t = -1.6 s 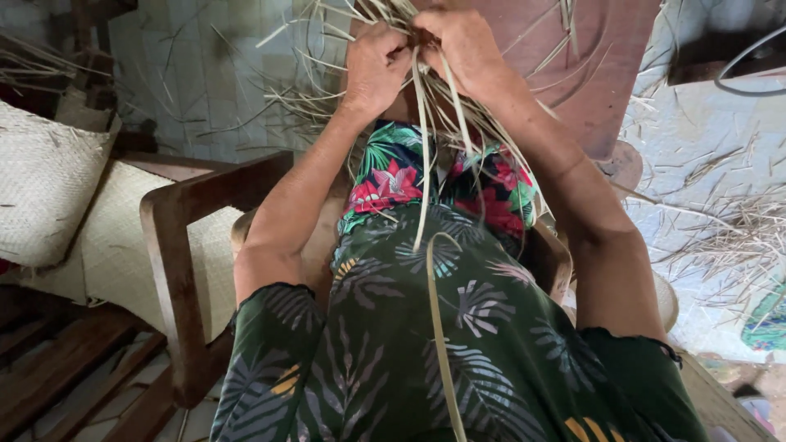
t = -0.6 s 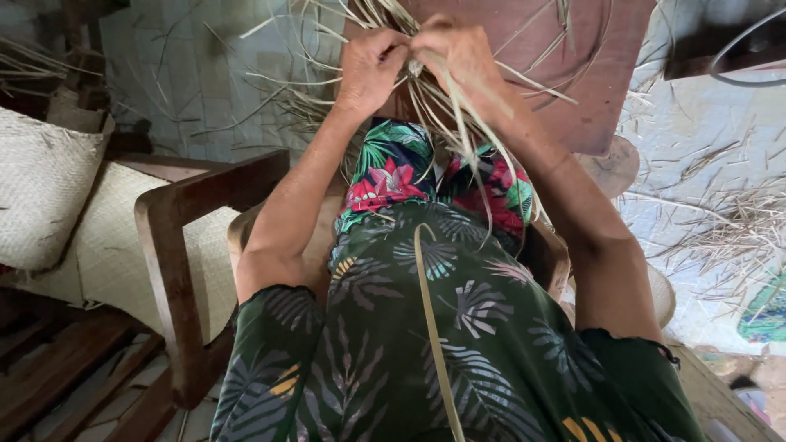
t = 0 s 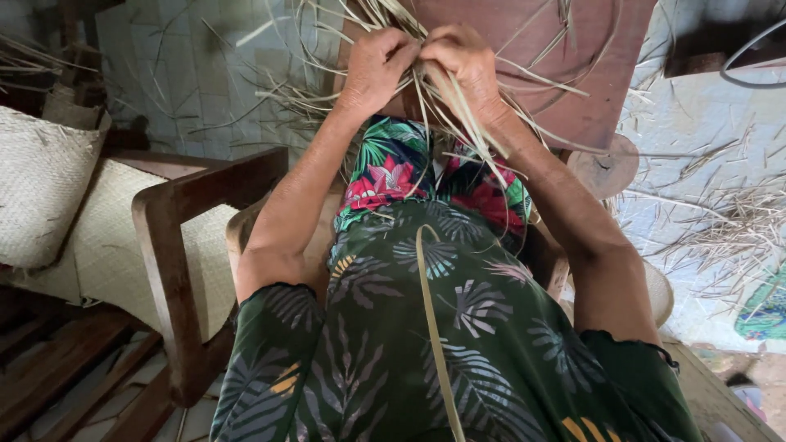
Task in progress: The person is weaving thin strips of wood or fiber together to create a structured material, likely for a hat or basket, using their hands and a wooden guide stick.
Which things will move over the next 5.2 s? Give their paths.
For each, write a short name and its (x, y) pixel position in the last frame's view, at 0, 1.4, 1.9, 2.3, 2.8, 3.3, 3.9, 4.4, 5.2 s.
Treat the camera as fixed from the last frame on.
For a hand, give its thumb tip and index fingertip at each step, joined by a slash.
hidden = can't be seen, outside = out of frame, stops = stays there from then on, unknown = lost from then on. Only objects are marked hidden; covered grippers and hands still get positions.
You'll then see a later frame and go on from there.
bundle of partly woven straw strips: (418, 68) (422, 64) (423, 64) (419, 59) (417, 58) (415, 59) (419, 65) (419, 62) (430, 56)
left hand: (418, 43)/(415, 53) (418, 55)/(408, 58) (417, 51)/(417, 59) (406, 48)/(392, 62) (409, 50)/(401, 59) (406, 64)/(405, 63) (417, 45)/(417, 49) (411, 37)/(391, 53) (429, 49)/(422, 41)
right hand: (413, 60)/(414, 59) (417, 33)/(415, 39) (423, 54)/(428, 56) (438, 53)/(431, 54) (424, 55)/(428, 60) (428, 43)/(433, 57) (429, 84)/(451, 73) (429, 81)/(446, 69) (445, 45)/(448, 41)

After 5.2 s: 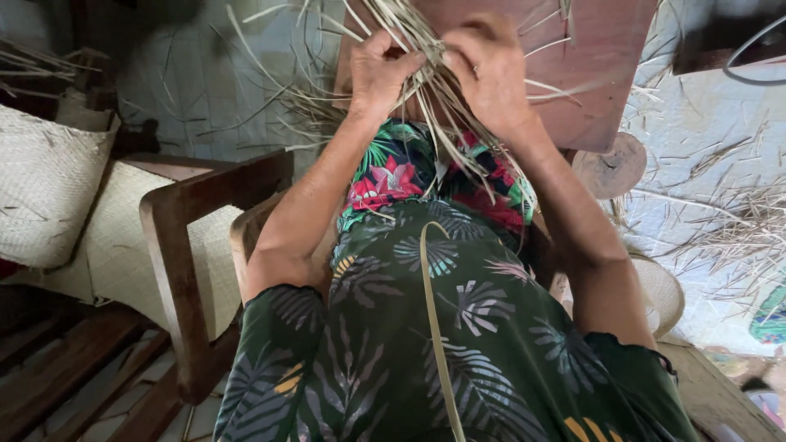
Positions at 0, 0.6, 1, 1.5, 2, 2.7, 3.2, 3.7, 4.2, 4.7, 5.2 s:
bundle of partly woven straw strips: (429, 59) (418, 66) (418, 74) (417, 78) (425, 76) (422, 84) stops
left hand: (428, 52)/(421, 44) (418, 55)/(413, 54) (410, 27)/(410, 53) (352, 29)/(354, 62) (421, 68)/(405, 74) (409, 80)/(410, 80) (407, 75)/(395, 84) (417, 70)/(410, 84) (415, 64)/(421, 70) (419, 71)/(405, 80) (417, 65)/(408, 76)
right hand: (442, 48)/(446, 44) (422, 54)/(423, 51) (423, 57)/(416, 59) (422, 60)/(411, 51) (442, 66)/(434, 40) (432, 79)/(435, 59) (413, 67)/(419, 60) (424, 59)/(428, 61) (421, 76)/(418, 75) (411, 62)/(423, 55) (418, 61)/(420, 68)

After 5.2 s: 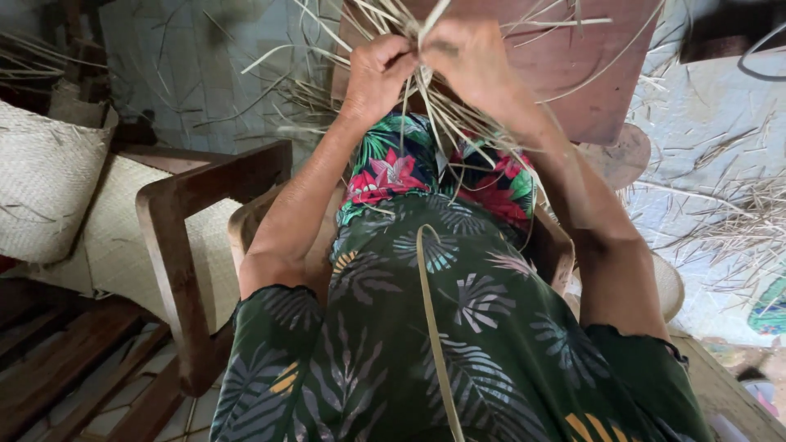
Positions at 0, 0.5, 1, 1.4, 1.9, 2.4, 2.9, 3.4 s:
left hand: (419, 54)/(409, 65) (422, 55)/(411, 53) (417, 54)/(413, 67) (415, 55)/(413, 67) (413, 52)/(401, 71) (420, 33)/(390, 65) (416, 31)/(389, 67) (420, 40)/(379, 68)
right hand: (420, 50)/(422, 57) (430, 62)/(432, 59) (425, 71)/(427, 70) (421, 52)/(429, 59) (440, 66)/(434, 73) (405, 86)/(458, 7) (437, 88)/(464, 14) (436, 101)/(444, 96)

